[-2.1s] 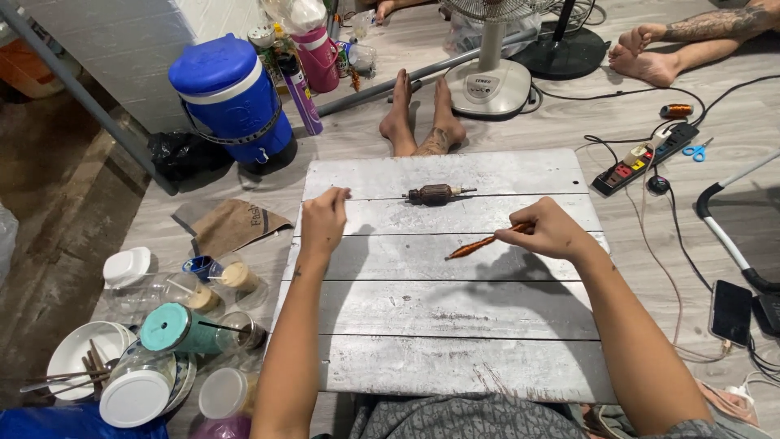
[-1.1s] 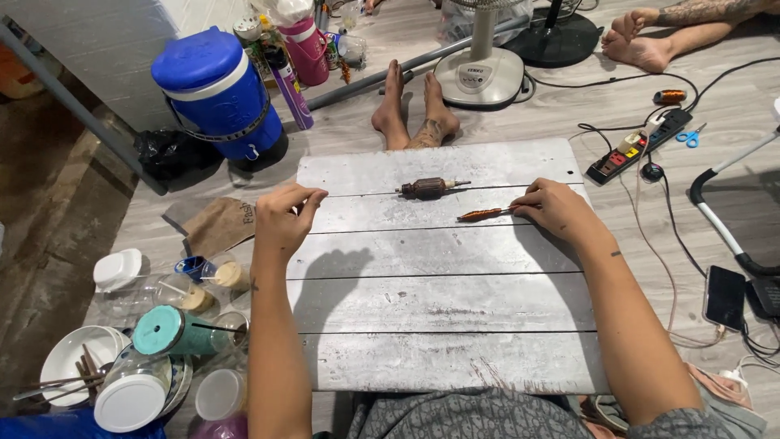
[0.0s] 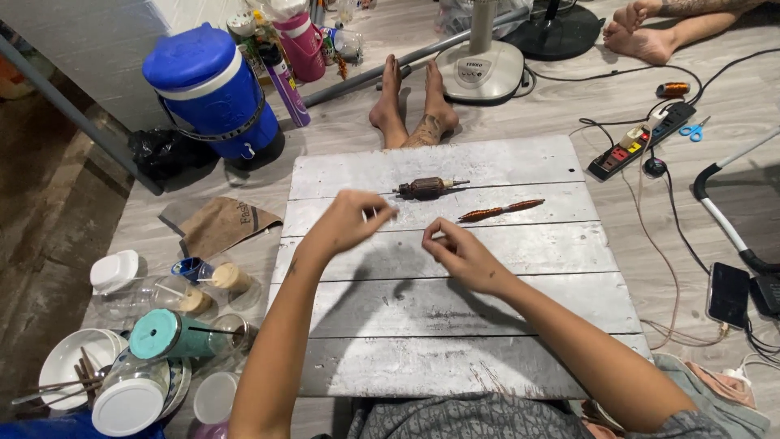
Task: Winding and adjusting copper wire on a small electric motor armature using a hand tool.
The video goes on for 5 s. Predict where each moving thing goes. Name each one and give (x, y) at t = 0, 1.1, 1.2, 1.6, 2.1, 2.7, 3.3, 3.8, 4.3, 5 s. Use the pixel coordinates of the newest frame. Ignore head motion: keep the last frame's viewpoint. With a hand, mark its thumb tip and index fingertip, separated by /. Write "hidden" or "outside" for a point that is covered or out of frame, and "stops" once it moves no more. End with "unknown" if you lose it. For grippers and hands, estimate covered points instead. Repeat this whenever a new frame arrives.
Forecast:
small brown motor armature: (427, 188) (390, 195) (385, 199) (387, 225) (403, 213) (417, 210) (408, 232) (397, 229) (404, 231) (406, 237)
left hand: (388, 214)/(388, 219) (375, 207)/(370, 194) (371, 207)/(366, 195) (381, 225)/(382, 211) (404, 203)/(412, 185) (427, 217)/(428, 190) (410, 211)/(424, 212) (395, 216)/(406, 208) (411, 219)/(421, 216) (409, 225)/(425, 219)
right hand: (427, 243)/(424, 241) (432, 235)/(430, 235) (432, 234)/(432, 234) (433, 235)/(432, 235) (445, 229)/(442, 227) (447, 224)/(447, 227) (445, 225)/(443, 225) (424, 253)/(424, 255) (443, 218)/(447, 236) (436, 228)/(440, 244)

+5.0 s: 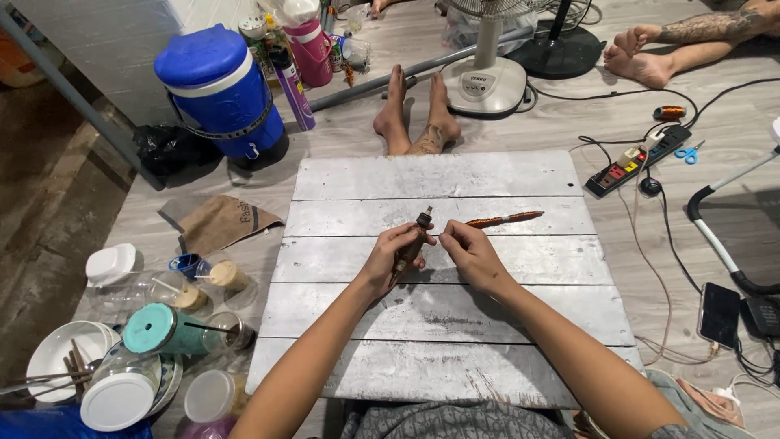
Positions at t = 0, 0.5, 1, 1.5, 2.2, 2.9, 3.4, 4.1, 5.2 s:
small brown motor armature: (412, 243) (411, 242) (419, 253) (419, 256) (409, 265) (421, 286) (405, 253) (422, 285) (406, 275)
left hand: (415, 230)/(431, 226) (416, 228)/(427, 229) (424, 235)/(424, 262) (424, 235)/(430, 261) (417, 247)/(424, 269) (426, 274)/(411, 292) (412, 237)/(409, 258) (429, 272)/(412, 295) (421, 259)/(408, 281)
right hand: (442, 235)/(445, 251) (442, 236)/(443, 238) (432, 244)/(438, 248) (430, 249)/(436, 251) (431, 260)/(436, 260) (429, 257)/(433, 256) (426, 263)/(431, 260) (432, 255)/(433, 254) (434, 268)/(436, 264)

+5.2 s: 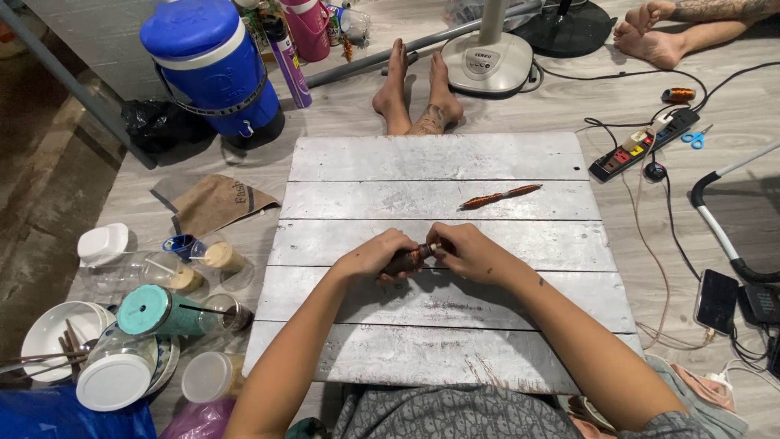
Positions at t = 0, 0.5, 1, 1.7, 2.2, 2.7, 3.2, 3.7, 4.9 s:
small brown motor armature: (406, 260) (416, 262) (401, 243) (419, 273) (399, 243) (412, 284) (404, 242) (400, 226) (309, 197)
slim tool wound with copper wire: (501, 196) (501, 196) (501, 196) (501, 196) (501, 196) (501, 196) (501, 196) (501, 196) (468, 219)
left hand: (421, 244)/(407, 266) (418, 250)/(410, 279) (410, 225)/(404, 249) (424, 270)/(414, 284) (406, 232)/(404, 246) (415, 282)/(410, 295) (407, 241)/(400, 261) (403, 224)/(399, 240) (300, 175)/(314, 178)
right hand: (434, 253)/(436, 249) (428, 247)/(431, 243) (427, 251)/(431, 248) (435, 240)/(435, 239) (429, 253)/(434, 249) (428, 253)/(431, 248) (424, 257)/(428, 255) (427, 245)/(428, 246) (454, 230)/(451, 208)

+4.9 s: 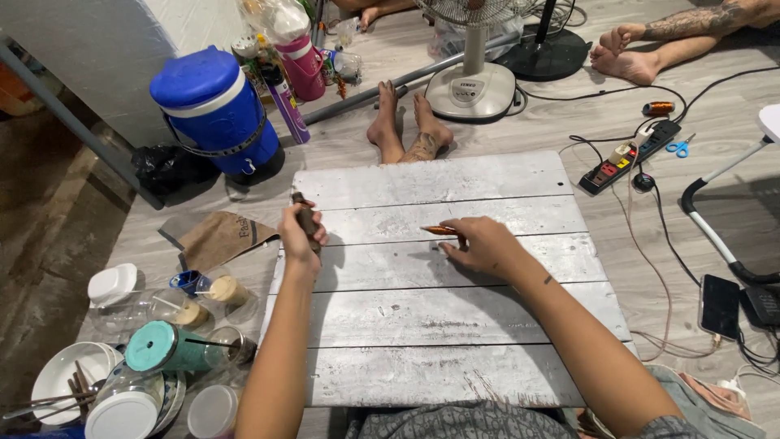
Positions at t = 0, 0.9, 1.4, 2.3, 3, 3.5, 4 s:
small brown motor armature: (306, 222) (264, 217) (340, 225) (406, 240) (419, 278) (405, 255) (403, 242)
slim tool wound with copper wire: (448, 232) (497, 201) (497, 197) (515, 214) stops
left hand: (296, 202)/(309, 204) (248, 202)/(263, 202) (337, 205)/(350, 211) (407, 245)/(402, 236) (432, 289)/(418, 269) (417, 264)/(398, 249) (405, 251)/(401, 264)
right hand: (445, 245)/(441, 224) (498, 207)/(503, 199) (505, 212)/(507, 191) (423, 251)/(417, 251) (427, 261)/(428, 260) stops

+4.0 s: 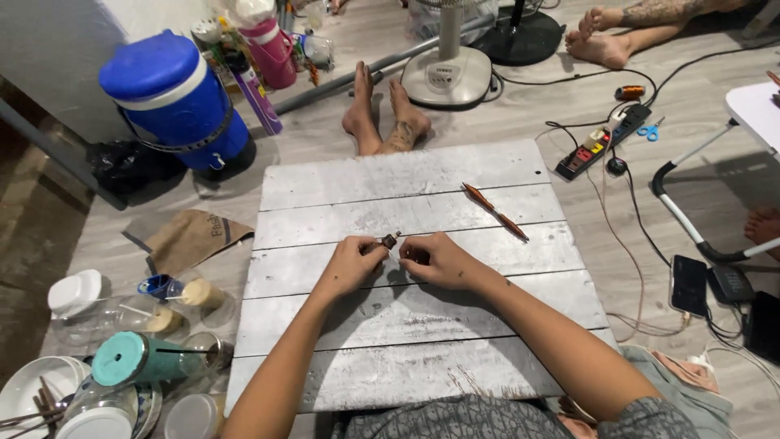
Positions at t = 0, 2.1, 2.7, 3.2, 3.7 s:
small brown motor armature: (381, 245) (386, 255) (389, 259) (384, 264) (357, 238)
left hand: (384, 254)/(381, 268) (387, 257)/(389, 269) (393, 262)/(393, 272) (385, 255)/(387, 274) (356, 224)/(364, 238)

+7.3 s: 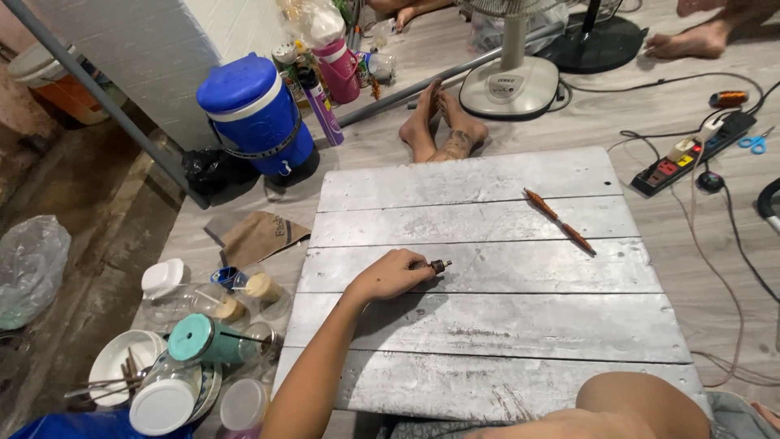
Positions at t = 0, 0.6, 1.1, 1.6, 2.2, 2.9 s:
small brown motor armature: (429, 268) (417, 236) (414, 238) (429, 273) (427, 280) (420, 265)
left hand: (432, 274)/(420, 287) (423, 243)/(420, 254) (421, 246)/(412, 265) (440, 290)/(423, 294) (441, 297)/(420, 303) (440, 275)/(415, 287)
right hand: (481, 436)/(478, 438) (424, 248)/(424, 219) (441, 252)/(441, 254) (442, 263)/(442, 262) (444, 270)/(440, 266) (438, 277)/(441, 276)

